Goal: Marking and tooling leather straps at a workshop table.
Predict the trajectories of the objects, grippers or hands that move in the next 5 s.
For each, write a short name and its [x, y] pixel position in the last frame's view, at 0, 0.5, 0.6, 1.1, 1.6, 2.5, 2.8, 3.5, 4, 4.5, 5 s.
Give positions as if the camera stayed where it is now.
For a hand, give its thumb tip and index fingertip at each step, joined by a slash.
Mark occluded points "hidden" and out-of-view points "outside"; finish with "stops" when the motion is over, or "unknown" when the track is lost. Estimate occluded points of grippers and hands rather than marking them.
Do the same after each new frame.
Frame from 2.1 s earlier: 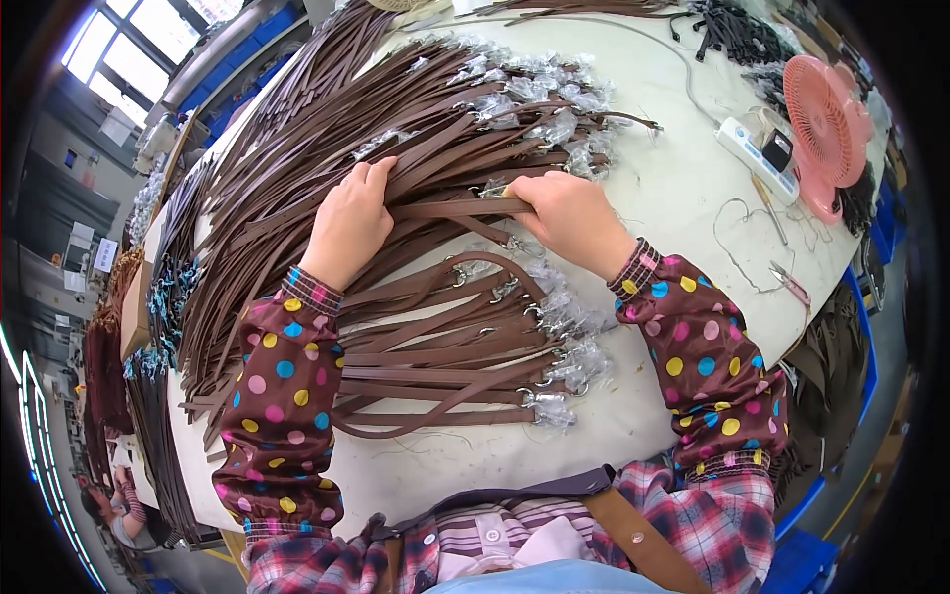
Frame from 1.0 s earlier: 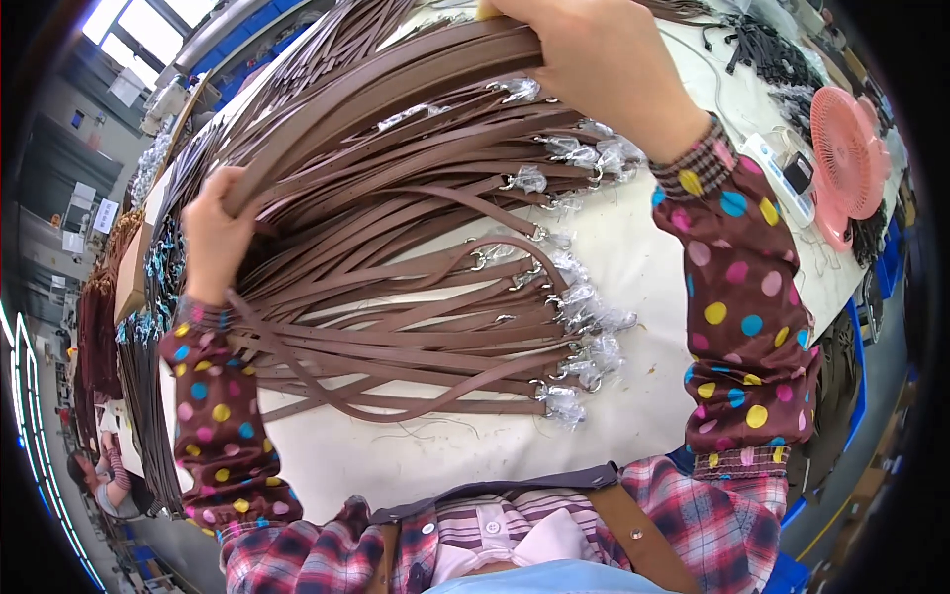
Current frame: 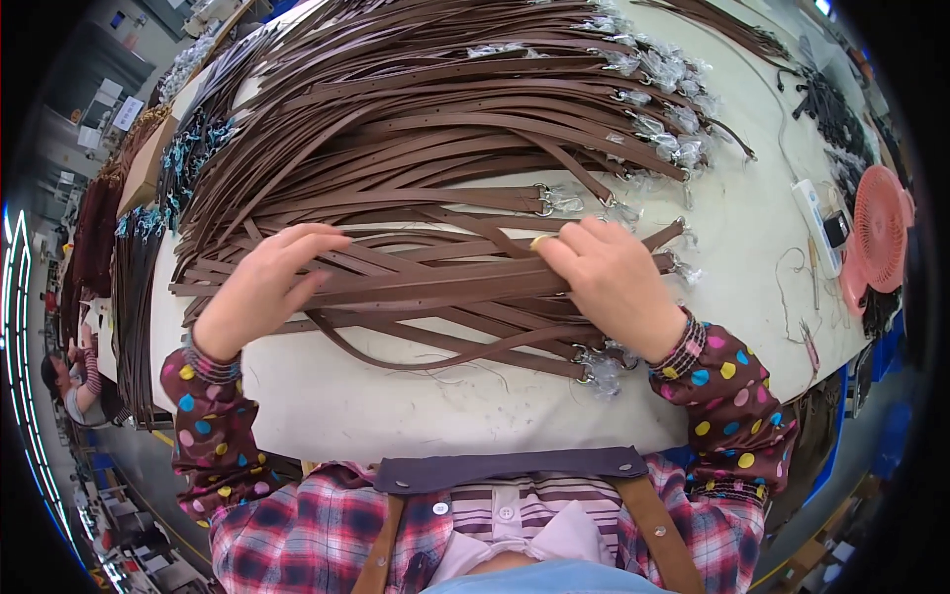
bundle of brown leather straps with clasps: [423, 285] [443, 304] [445, 302] [445, 282] [440, 304] [406, 376] [395, 350] [362, 293] [353, 288] [339, 305] [364, 288]
left hand: [319, 270]/[338, 236] [463, 214]/[469, 186] [457, 214]/[469, 191] [507, 218]/[516, 191] [476, 391]/[501, 263] [429, 401]/[410, 341] [324, 283]/[305, 256] [237, 240]/[232, 214] [415, 326]/[433, 252] [251, 339]/[236, 317] [336, 345]/[329, 248]
right hand: [565, 264]/[555, 252] [549, 289]/[525, 270] [568, 293]/[539, 271] [505, 275]/[491, 257] [544, 314]/[539, 282] [568, 359]/[553, 325] [579, 341]/[561, 302] [558, 300]/[539, 260] [538, 318]/[513, 272] [492, 313]/[468, 269] [472, 284]/[471, 199]

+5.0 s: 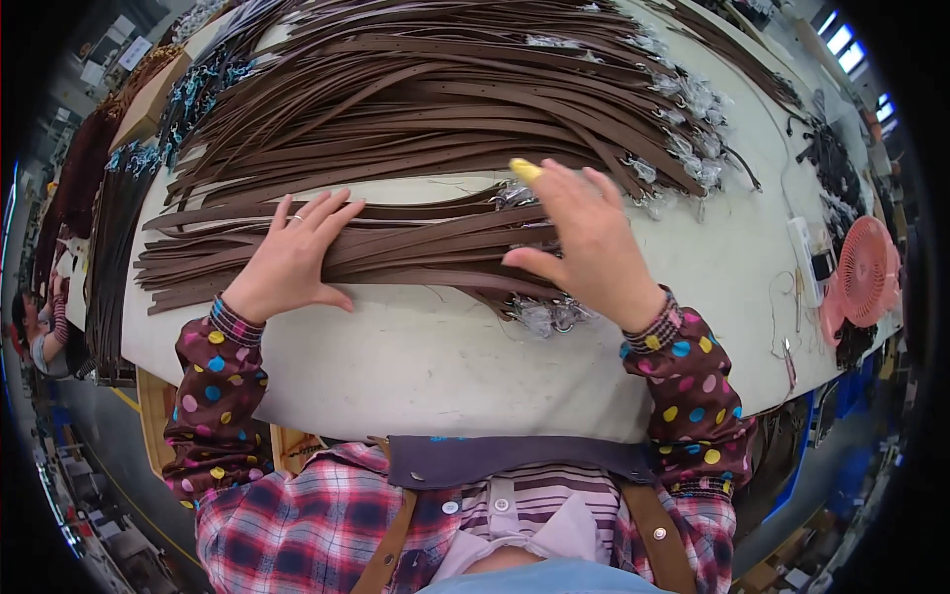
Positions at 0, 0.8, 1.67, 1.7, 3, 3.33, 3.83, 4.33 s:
bundle of brown leather straps with clasps: [386, 249] [368, 257] [340, 250] [339, 251] [377, 258] [368, 259] [365, 261] [366, 267]
left hand: [343, 307]/[357, 202] [463, 319]/[494, 257] [505, 312]/[512, 228] [498, 308]/[512, 229] [487, 273]/[493, 242] [479, 255]/[475, 247] [480, 251]/[478, 246] [482, 280]/[494, 248]
right hand: [512, 259]/[528, 175] [532, 286]/[545, 249] [561, 272]/[561, 241] [567, 266]/[567, 240] [571, 212]/[571, 204] [524, 229]/[516, 191] [533, 222]/[525, 182] [623, 236]/[618, 205]

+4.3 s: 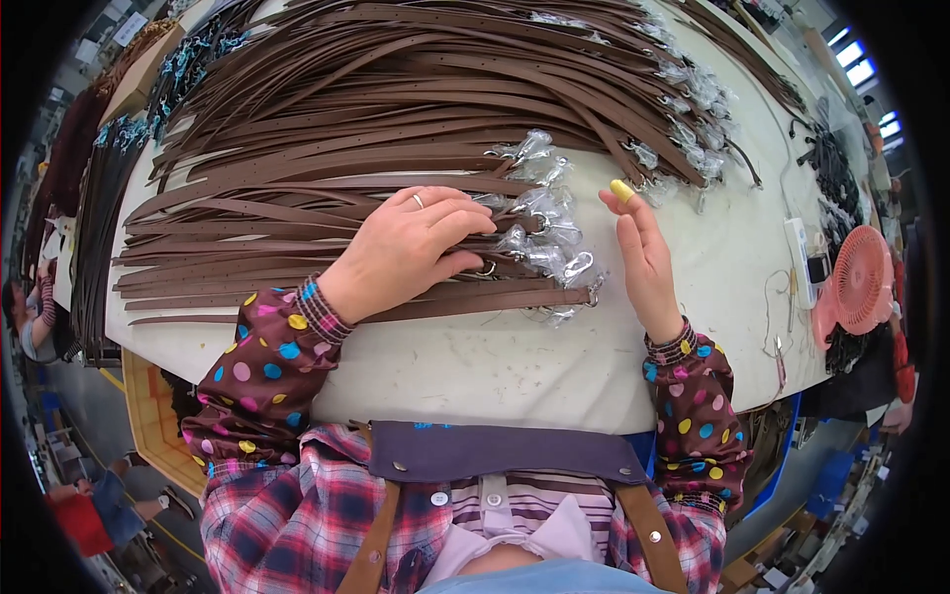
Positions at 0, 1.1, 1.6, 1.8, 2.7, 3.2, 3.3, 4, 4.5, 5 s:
bundle of brown leather straps with clasps: [349, 241] [341, 243] [335, 230] [331, 207] [337, 227] [302, 205] [302, 206] [339, 217] [333, 206] [336, 200]
left hand: [469, 257]/[483, 223] [446, 312]/[459, 259] [452, 289]/[455, 255] [484, 263]/[489, 226] [468, 299]/[476, 203] [452, 255]/[452, 157] [442, 256]/[438, 155] [449, 271]/[443, 170] [450, 255]/[439, 152] [453, 245]/[434, 157]
right hand: [616, 218]/[612, 187] [521, 323]/[517, 300] [490, 336]/[486, 275] [521, 275]/[516, 213] [534, 225]/[534, 179] [499, 250]/[493, 151] [493, 251]/[482, 149] [478, 262]/[482, 165] [478, 247]/[486, 160] [478, 243]/[488, 157]

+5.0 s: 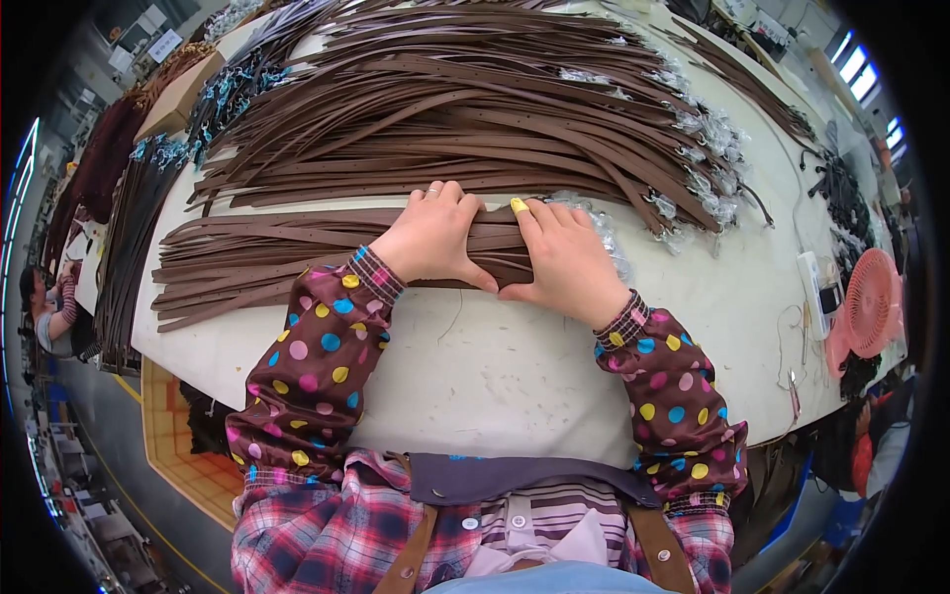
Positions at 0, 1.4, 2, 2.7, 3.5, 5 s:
bundle of brown leather straps with clasps: [378, 245] [347, 259] [354, 260] [388, 237] [423, 232] [386, 208]
left hand: [487, 292]/[471, 207] [236, 290]/[228, 222] [336, 294]/[325, 245] [247, 268]/[246, 215] [437, 278]/[447, 194] [502, 299]/[532, 283]
right hand: [510, 291]/[522, 210] [542, 286]/[536, 248] [539, 291]/[534, 239] [499, 273]/[498, 225] [604, 230]/[607, 197] [810, 274]/[812, 260]

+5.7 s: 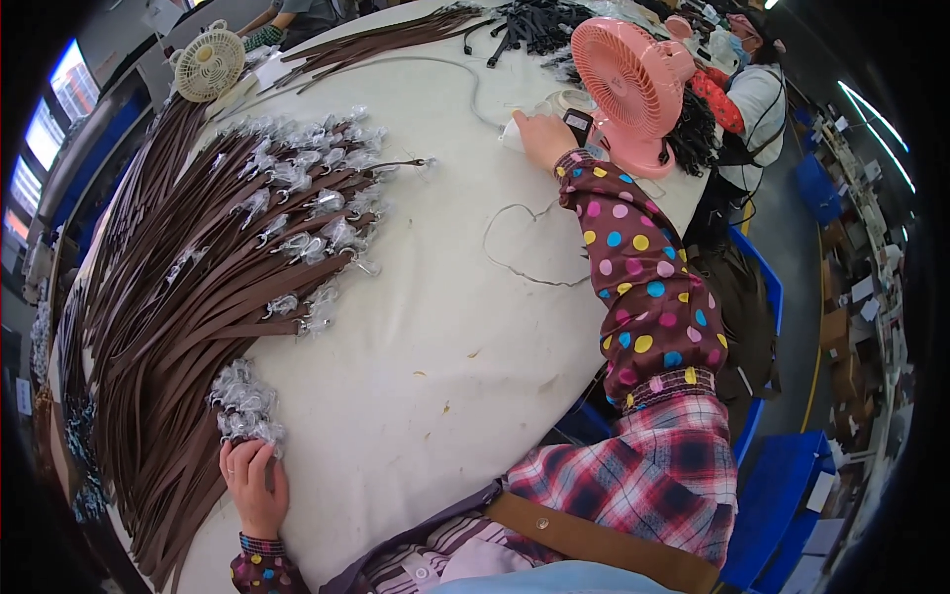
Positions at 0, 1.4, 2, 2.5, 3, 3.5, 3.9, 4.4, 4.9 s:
bundle of brown leather straps with clasps: [175, 453] [175, 453] [175, 453] [175, 453] [175, 453] [175, 453] [175, 453] [193, 489] [198, 487]
corded heat pen with wooden grip: hidden [218, 516] [201, 484] [216, 480] [200, 518] [212, 498] [221, 459] [241, 450] [228, 475]
left hand: [274, 466]/[268, 447] [228, 443]/[219, 397] [179, 429]/[206, 418] [202, 432]/[227, 416] [249, 434]/[269, 416] [282, 454]/[258, 412] [281, 439]/[252, 399] [257, 442]/[231, 423] [262, 452]/[247, 445]
right hand: [529, 134]/[521, 119] [265, 450]/[245, 432] [452, 336]/[444, 312] [541, 285]/[531, 244] [283, 467]/[291, 476] [288, 392]/[283, 403] [298, 365]/[283, 370] [302, 368]/[302, 359] [291, 384]/[282, 378]

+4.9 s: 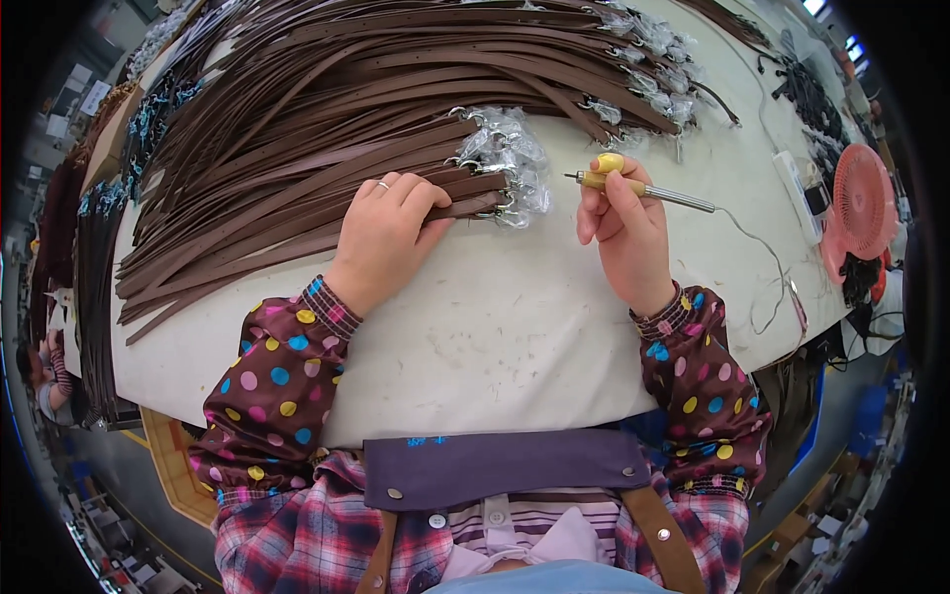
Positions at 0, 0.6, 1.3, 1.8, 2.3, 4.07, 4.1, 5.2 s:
corded heat pen with wooden grip: [641, 190] [579, 279] [589, 220] [605, 250] [598, 238] [610, 207] [610, 206] [618, 238]
single brown leather strap with clasp: [327, 245] [326, 283] [331, 299] [338, 301] [338, 299] [312, 309] [309, 312] [331, 329]
left hand: [443, 222]/[440, 201] [444, 260]/[437, 250] [451, 281]/[450, 272] [488, 298]/[495, 264] [491, 290]/[489, 265] [491, 264]/[484, 250] [501, 259]/[495, 241] [614, 179]/[630, 205]
right hand: [611, 177]/[591, 164] [545, 275]/[547, 243] [549, 189]/[541, 174] [547, 258]/[542, 267] [539, 253]/[544, 251] [582, 197]/[574, 203] [588, 194]/[578, 200] [816, 318]/[814, 312]

